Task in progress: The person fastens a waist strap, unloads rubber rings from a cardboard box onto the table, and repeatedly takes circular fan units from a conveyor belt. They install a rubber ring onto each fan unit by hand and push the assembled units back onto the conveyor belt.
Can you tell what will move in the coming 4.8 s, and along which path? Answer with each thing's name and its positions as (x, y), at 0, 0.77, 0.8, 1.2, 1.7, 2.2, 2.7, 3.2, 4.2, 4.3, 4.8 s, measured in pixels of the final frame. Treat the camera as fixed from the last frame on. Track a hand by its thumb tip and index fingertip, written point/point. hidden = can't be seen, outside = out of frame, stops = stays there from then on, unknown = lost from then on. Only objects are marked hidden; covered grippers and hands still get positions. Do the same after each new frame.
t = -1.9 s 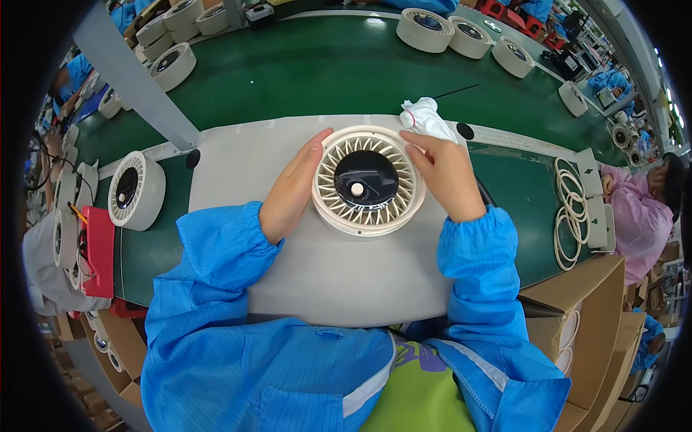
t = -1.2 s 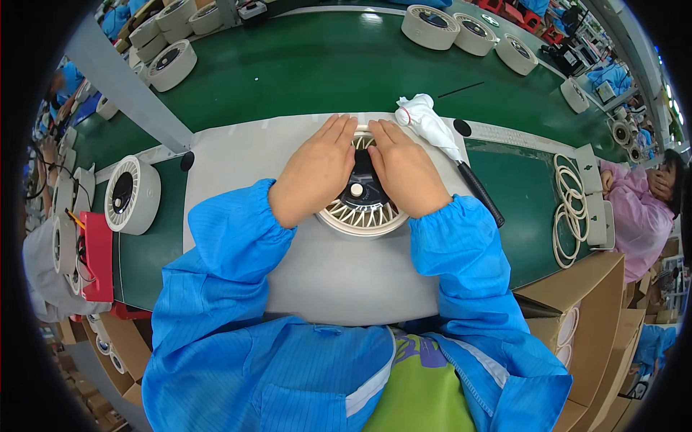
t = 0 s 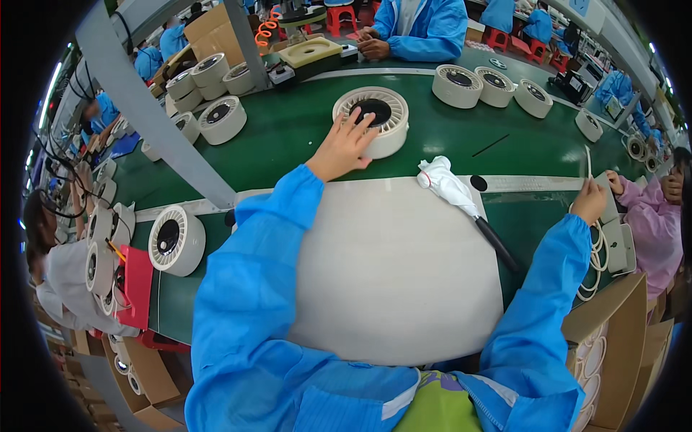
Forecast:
round cream fan unit: (222, 119) (250, 112) (260, 110) (375, 252) (369, 257) (373, 253) (390, 252) (342, 138) (361, 130) stops
round cream fan unit: (182, 129) (182, 129) (182, 129) (182, 129) (182, 129) (182, 129) (182, 129) (182, 129) (220, 121) (241, 114) (361, 242)
cream rubber ring: (589, 171) (450, 210) (450, 215) (413, 225) (372, 251) (374, 251) (390, 252) (340, 131) (361, 121) stops
cream rubber ring: hidden hidden hidden hidden hidden hidden hidden (573, 214) (465, 185) (466, 187) (395, 220)
left hand: (366, 159)/(375, 130) (258, 137)/(246, 111) (269, 136)/(257, 108) (348, 288)/(367, 267) (336, 223)/(345, 206) (350, 226)/(354, 199) (370, 306)/(353, 246) (338, 181)/(346, 151) (238, 135)/(223, 112) (254, 135)/(237, 108) (342, 263)/(333, 212)
right hand: (589, 185)/(592, 188) (492, 199)/(490, 186) (490, 201)/(488, 189) (456, 209)/(446, 199) (415, 220)/(412, 208) (377, 226)/(373, 195) (540, 162)/(539, 147) (567, 222)/(566, 223) (502, 197)/(497, 188) (502, 200)/(497, 192) (432, 198)/(426, 188)

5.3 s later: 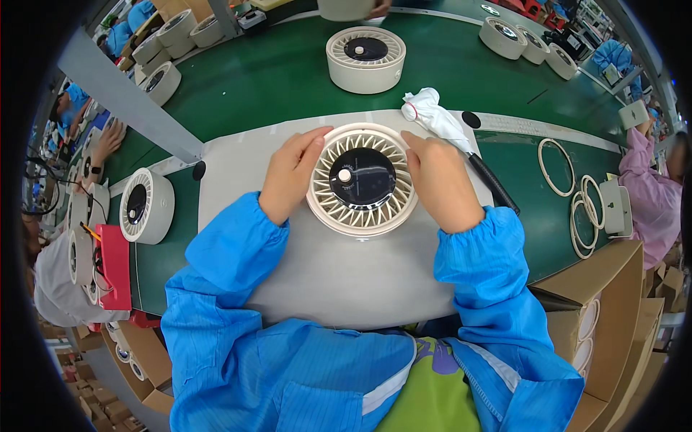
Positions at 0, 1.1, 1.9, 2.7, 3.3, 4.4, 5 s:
round cream fan unit: (362, 179) (375, 179) (380, 164) (397, 162) (387, 163) (351, 37) (366, 15)
round cream fan unit: (161, 83) (161, 83) (161, 83) (161, 83) (161, 83) (161, 83) (206, 56)
cream rubber ring: (362, 178) (375, 179) (381, 162) (399, 159) (387, 159) (351, 26) (367, 0)
cream rubber ring: (556, 166) (556, 166) (556, 166) (556, 166) (556, 166) (556, 173) (528, 115)
cloth-wrapped mallet with black handle: (452, 136) (452, 136) (452, 136) (450, 124) (449, 101) (481, 155) (481, 155)
left hand: (318, 138)/(326, 126) (348, 213)/(325, 137) (367, 213)/(381, 169) (375, 149)/(359, 104) (378, 143)/(365, 110) (340, 86)/(348, 54) (225, 77)/(214, 51)
right hand: (413, 153)/(408, 133) (514, 116)/(527, 99) (374, 12)/outside (450, 128)/(460, 109) (434, 107)/(447, 121) (542, 167)/(544, 170) (535, 133)/(541, 132)

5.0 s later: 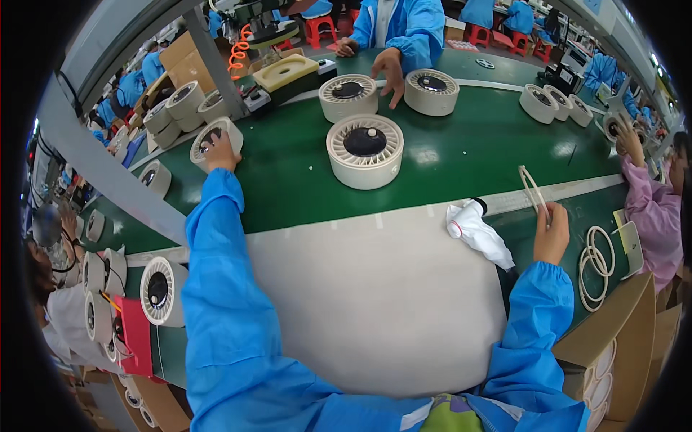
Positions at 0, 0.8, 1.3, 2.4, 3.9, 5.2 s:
round cream fan unit: (216, 143) (377, 304) (373, 299) (343, 222) (328, 179) (328, 179)
round cream fan unit: (154, 179) (154, 179) (154, 179) (154, 179) (317, 275) (350, 297)
cream rubber ring: (534, 194) (378, 261) (376, 269) (335, 204) (328, 169) (328, 169)
cream rubber ring: hidden hidden hidden (592, 244) (466, 220) (350, 294)
left hand: (237, 160)/(224, 132) (305, 247)/(320, 233) (339, 258)/(336, 238) (337, 254)/(350, 221) (309, 313)/(319, 282) (331, 265)/(334, 240)
right hand: (542, 208)/(547, 206) (424, 235)/(417, 214) (386, 243)/(390, 217) (574, 241)/(575, 243) (500, 215)/(496, 204) (356, 258)/(354, 231)

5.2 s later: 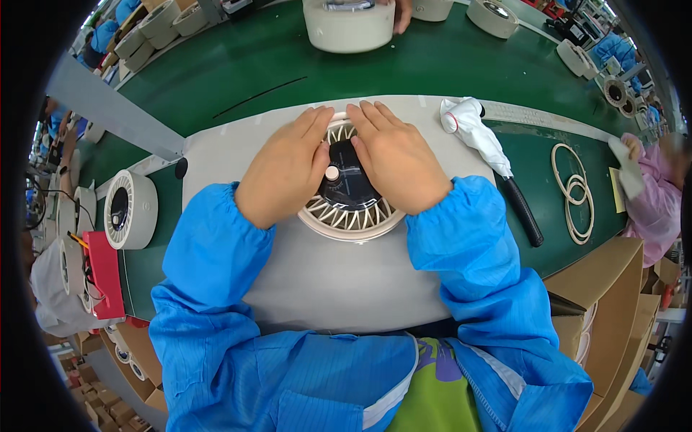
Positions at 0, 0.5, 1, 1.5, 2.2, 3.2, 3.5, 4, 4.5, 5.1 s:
round cream fan unit: (351, 178) (353, 181) (330, 110) (306, 41) (348, 47) (411, 53) (411, 53) (411, 53) (411, 53) hidden
cream rubber ring: (351, 177) (354, 180) (322, 94) (300, 31) (341, 36) (398, 36) (398, 36) (398, 36) hidden hidden
bunch of cream rubber rings: hidden hidden (567, 365) (523, 354) (544, 339) (592, 281) (624, 310) (575, 297) (646, 327) (525, 275)
left hand: (326, 144)/(332, 114) (285, 141)/(259, 89) (290, 149)/(315, 118) (302, 49)/(302, 21) (307, 70)/(318, 50) (295, 85)/(305, 69) (297, 85)/(306, 71) (305, 92)/(318, 78) (477, 231)/(517, 214) (506, 273)/(499, 171)
right hand: (357, 138)/(356, 108) (432, 114)/(444, 68) (610, 357)/(619, 343) (534, 346)/(561, 330) (523, 347)/(535, 333) (571, 282)/(580, 275) (598, 299)/(609, 297) (545, 306)/(551, 300) (652, 326)/(648, 323) (482, 156)/(429, 119)

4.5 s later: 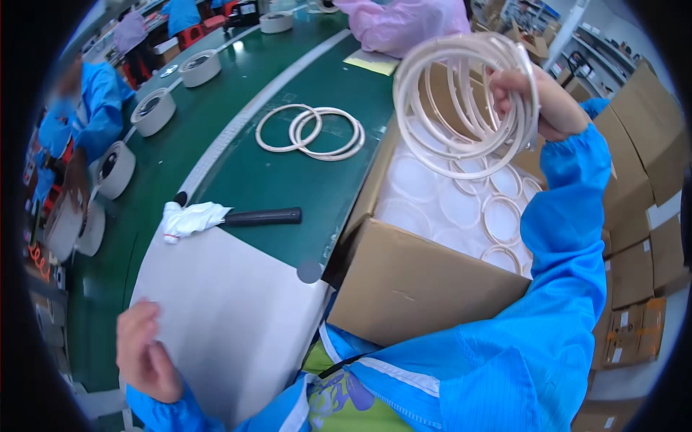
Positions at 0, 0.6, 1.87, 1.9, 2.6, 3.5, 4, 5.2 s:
bunch of cream rubber rings: (465, 105) (124, 308) (332, 123) (338, 120) (348, 130) (321, 130) stops
cream rubber ring: hidden hidden hidden hidden (296, 82) (294, 85) (281, 112) (281, 112)
left hand: (151, 336)/(145, 309) (149, 353)/(126, 302) (249, 146)/(238, 132) (252, 146)/(232, 128) (354, 173)/(352, 129) (299, 182)/(309, 158) (319, 195)/(305, 159) (336, 220)/(337, 183)
right hand: (495, 82)/(489, 89) (93, 342)/(99, 325) (342, 111)/(336, 104) (352, 110)/(348, 105) (369, 119)/(382, 107) (287, 93)/(295, 85) (299, 70)/(297, 60) (480, 157)/(472, 152)

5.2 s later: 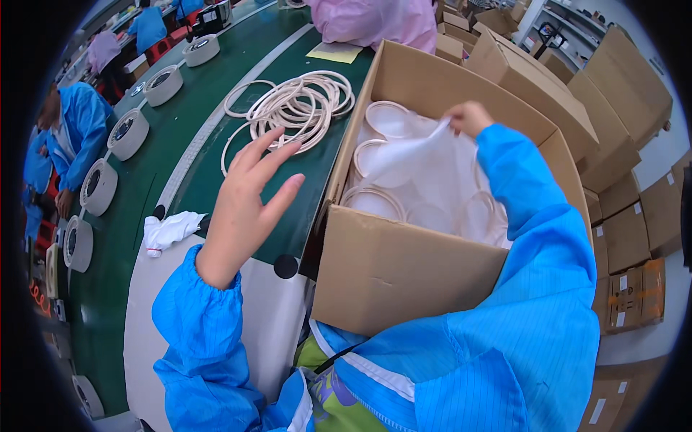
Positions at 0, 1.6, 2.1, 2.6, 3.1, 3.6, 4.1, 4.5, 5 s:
white foam sheet: (427, 167) outside hidden hidden hidden hidden hidden hidden hidden
bunch of cream rubber rings: hidden hidden hidden (480, 173) (481, 167) (487, 157) (424, 154) (413, 156) (445, 118)
left hand: (300, 184)/(298, 147) outside (273, 398)/(264, 401) (202, 376)/(207, 366) (189, 262)/(197, 254) (200, 266)/(207, 257) (202, 266)/(209, 259) (205, 266)/(212, 259) (219, 239)/(219, 219)
right hand: (452, 124)/(443, 120) (181, 298)/(124, 230) (175, 122)/(165, 64) (481, 206)/(479, 169) (466, 184)/(468, 163) (495, 144)/(494, 141) (407, 184)/(411, 169) (389, 183)/(389, 170) (426, 109)/(426, 117)

